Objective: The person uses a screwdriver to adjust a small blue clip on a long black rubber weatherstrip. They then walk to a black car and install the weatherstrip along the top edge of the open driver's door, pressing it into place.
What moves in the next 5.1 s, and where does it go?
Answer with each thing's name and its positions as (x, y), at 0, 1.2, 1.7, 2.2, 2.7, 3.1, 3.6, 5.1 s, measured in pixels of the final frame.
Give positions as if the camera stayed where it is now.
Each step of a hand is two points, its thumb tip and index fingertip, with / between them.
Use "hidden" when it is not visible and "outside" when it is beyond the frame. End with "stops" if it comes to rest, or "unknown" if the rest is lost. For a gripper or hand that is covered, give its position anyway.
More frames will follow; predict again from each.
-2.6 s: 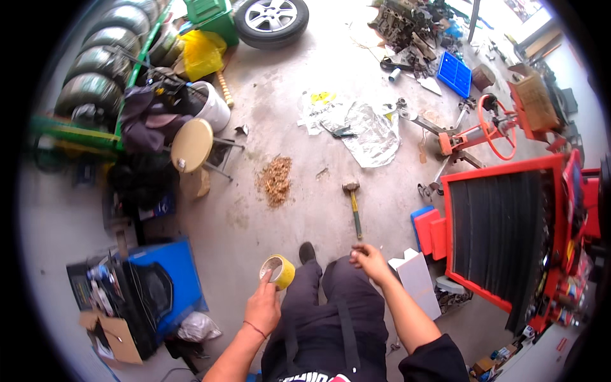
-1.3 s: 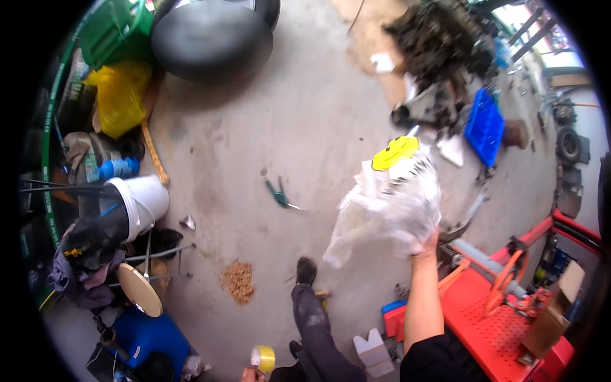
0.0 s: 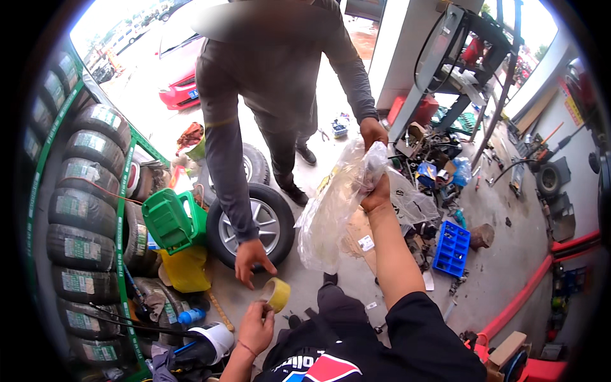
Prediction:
roll of yellow tape: (276, 294) (316, 34) hidden hidden hidden hidden hidden hidden
clear plastic bag with yellow smiley print: (339, 202) hidden hidden (435, 41) (435, 41) (435, 41) (435, 41) hidden
left hand: (271, 314)/(267, 310) (266, 192)/(262, 194) (251, 159)/(249, 163) (229, 93)/(230, 96) (256, 57)/(255, 60) (269, 49)/(268, 50) (290, 26)/(290, 27) outside
right hand: (374, 162)/(363, 158) (376, 188)/(376, 194) (333, 76)/(333, 79) (325, 90)/(325, 95) (313, 39)/(313, 42) (324, 39)/(324, 42) (326, 24)/(326, 26) outside

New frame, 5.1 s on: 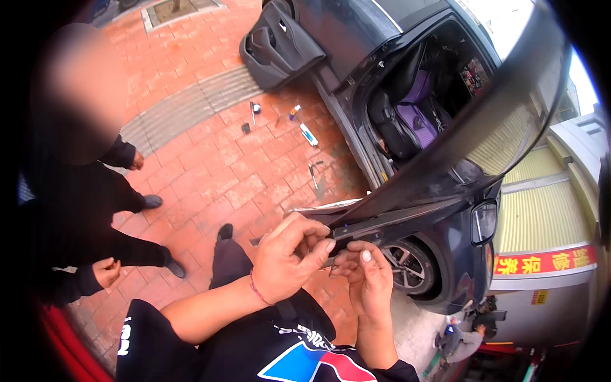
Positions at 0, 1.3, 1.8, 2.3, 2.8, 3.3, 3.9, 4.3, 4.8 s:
long black and chrome window weatherstrip: (401, 217) hidden hidden hidden (391, 252) (372, 179) (397, 190) (428, 209) (440, 208)
left hand: (330, 245)/(323, 232) (352, 268)/(348, 249) (348, 275)/(348, 253) (347, 273)/(349, 252) (351, 255)/(342, 234) (335, 213)/(320, 207) (330, 221)/(315, 206) (309, 218)/(295, 206) (293, 222)/(284, 210)
right hand: (371, 254)/(352, 249) (387, 251)/(369, 253) (413, 257)/(421, 248) (414, 258)/(422, 249) (406, 239)/(413, 226) (395, 212)/(407, 207) (390, 212)/(404, 210) (429, 225)/(418, 227) (438, 212)/(420, 222)

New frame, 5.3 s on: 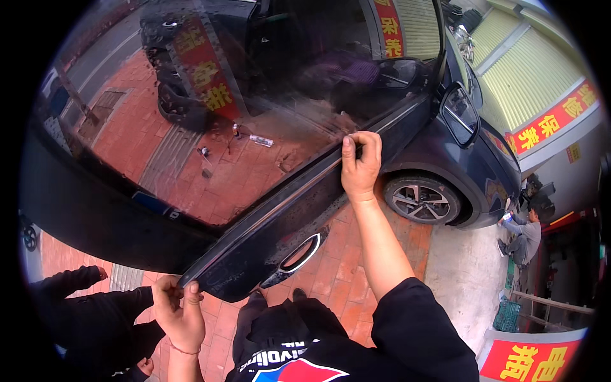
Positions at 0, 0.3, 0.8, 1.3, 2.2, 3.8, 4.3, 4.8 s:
long black and chrome window weatherstrip: (320, 170) (293, 189) hidden hidden hidden hidden hidden hidden
left hand: (194, 284)/(181, 282) (210, 283)/(193, 282) (216, 304)/(203, 289) (217, 299)/(200, 285) (194, 296)/(204, 256) (225, 295)/(195, 280) (205, 277)/(185, 272) (195, 277)/(187, 279)
right hand: (345, 138)/(352, 139) (343, 162)/(343, 179) (309, 196)/(308, 205) (321, 190)/(310, 207) (232, 276)/(211, 261) (306, 222)/(292, 205) (284, 211)/(263, 202) (288, 224)/(268, 210)

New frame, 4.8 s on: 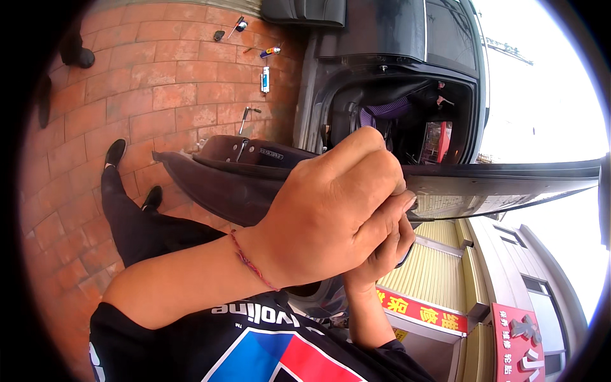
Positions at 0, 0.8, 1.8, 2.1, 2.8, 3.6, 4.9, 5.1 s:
left hand: (399, 197)/(397, 187) (360, 175)/(345, 166) (317, 130)/(286, 115) (318, 125)/(290, 119) (316, 151)/(306, 136) (361, 223)/(358, 189) (382, 243)/(384, 188) (381, 243)/(383, 202)
right hand: (373, 219)/(395, 204) (377, 211)/(382, 204) (408, 225)/(395, 230) (408, 221)/(391, 226) (411, 221)/(395, 230) (362, 237)/(376, 234) (369, 246)/(388, 219) (382, 259)/(396, 238)

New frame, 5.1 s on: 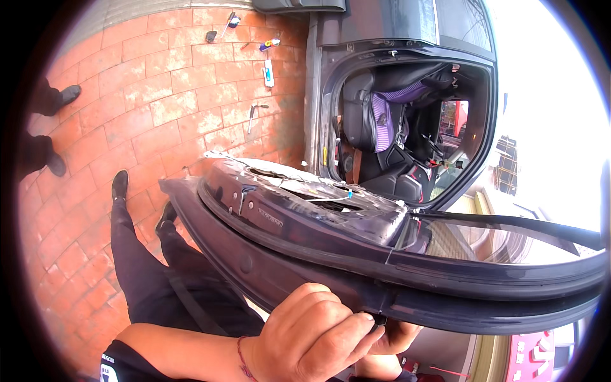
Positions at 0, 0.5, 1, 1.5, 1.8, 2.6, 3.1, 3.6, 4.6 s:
left hand: (372, 329)/(371, 316) (380, 347)/(362, 330) (369, 340)/(361, 327) (354, 356)/(359, 337) (349, 337)/(352, 331) (361, 339)/(360, 327) (335, 348)/(343, 347) (354, 352)/(366, 329) (339, 357)/(340, 344)

